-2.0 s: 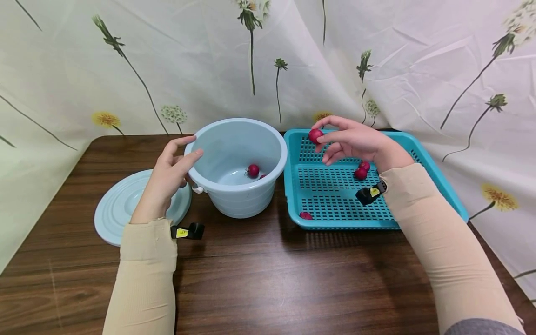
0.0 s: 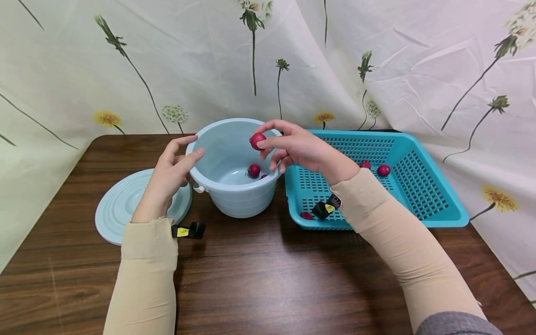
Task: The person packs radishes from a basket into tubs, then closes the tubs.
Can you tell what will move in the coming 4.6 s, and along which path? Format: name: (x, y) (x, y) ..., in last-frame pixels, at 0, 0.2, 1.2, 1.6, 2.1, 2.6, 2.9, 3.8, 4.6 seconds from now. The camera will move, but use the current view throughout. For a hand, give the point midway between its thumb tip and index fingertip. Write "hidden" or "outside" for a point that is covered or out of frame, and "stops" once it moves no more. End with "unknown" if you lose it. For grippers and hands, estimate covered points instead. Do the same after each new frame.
red radish: (258, 141) (257, 146) (243, 171) stops
right hand: (247, 138) (246, 143) (250, 146) (277, 137) (309, 138) (336, 141) (343, 145) (347, 162) (344, 177)

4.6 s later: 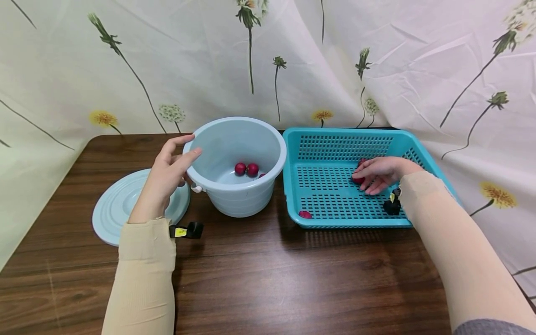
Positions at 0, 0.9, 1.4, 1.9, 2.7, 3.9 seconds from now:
red radish: (358, 178) (355, 163) (355, 150) (348, 148) (327, 145) (286, 144)
right hand: (342, 176) (342, 162) (341, 150) (334, 148) (313, 144) (274, 140)

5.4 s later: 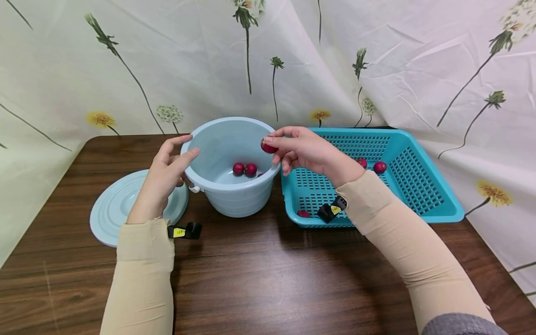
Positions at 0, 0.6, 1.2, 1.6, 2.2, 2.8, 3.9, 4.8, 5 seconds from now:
red radish: (269, 144) (270, 144) (217, 183) stops
right hand: (256, 140) (256, 139) (259, 141) (271, 135) (297, 130) (316, 131) (352, 140) (365, 157) (365, 161)

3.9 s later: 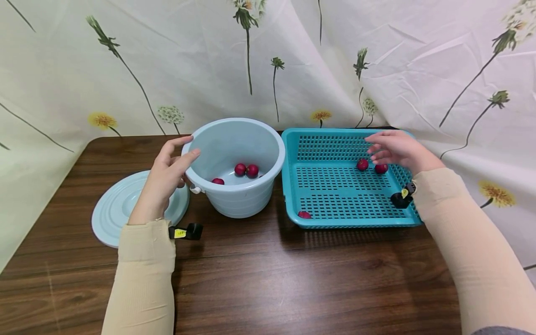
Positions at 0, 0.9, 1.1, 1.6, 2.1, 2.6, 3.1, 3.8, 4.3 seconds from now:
red radish: (381, 168) (381, 168) (381, 168) (381, 167) (378, 170) (372, 162) (370, 159) (364, 151) (350, 146)
right hand: (353, 140) (366, 157) (366, 161) (368, 164) (362, 168) (358, 160) (357, 156) (351, 147) (337, 143)

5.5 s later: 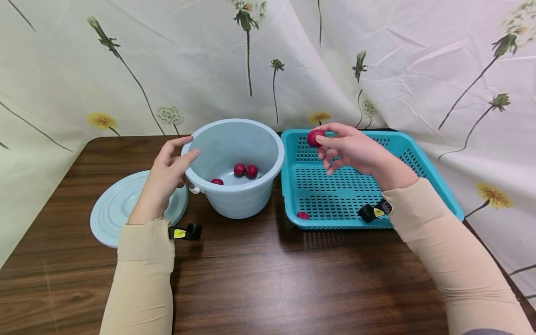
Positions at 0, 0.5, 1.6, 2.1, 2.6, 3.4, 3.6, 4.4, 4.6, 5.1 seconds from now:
red radish: (316, 139) (297, 140) (264, 158) (263, 159) (264, 159) hidden hidden hidden hidden hidden
right hand: (304, 137) (285, 138) (251, 156) (251, 157) (252, 156) (255, 158) (259, 156) (312, 133) (322, 134) (337, 141)

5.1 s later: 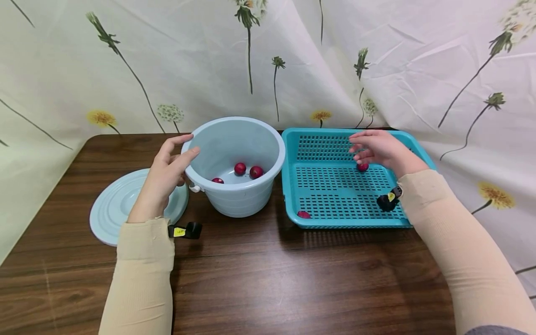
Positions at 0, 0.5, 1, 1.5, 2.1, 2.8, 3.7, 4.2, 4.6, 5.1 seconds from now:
red radish: (362, 167) (362, 167) (362, 167) (362, 167) (362, 167) (364, 168) (361, 164) (354, 156) (357, 143) (348, 141)
right hand: (338, 139) (344, 148) (345, 153) (345, 155) (347, 154) (350, 163) (345, 164) (340, 154) (342, 142) (333, 140)

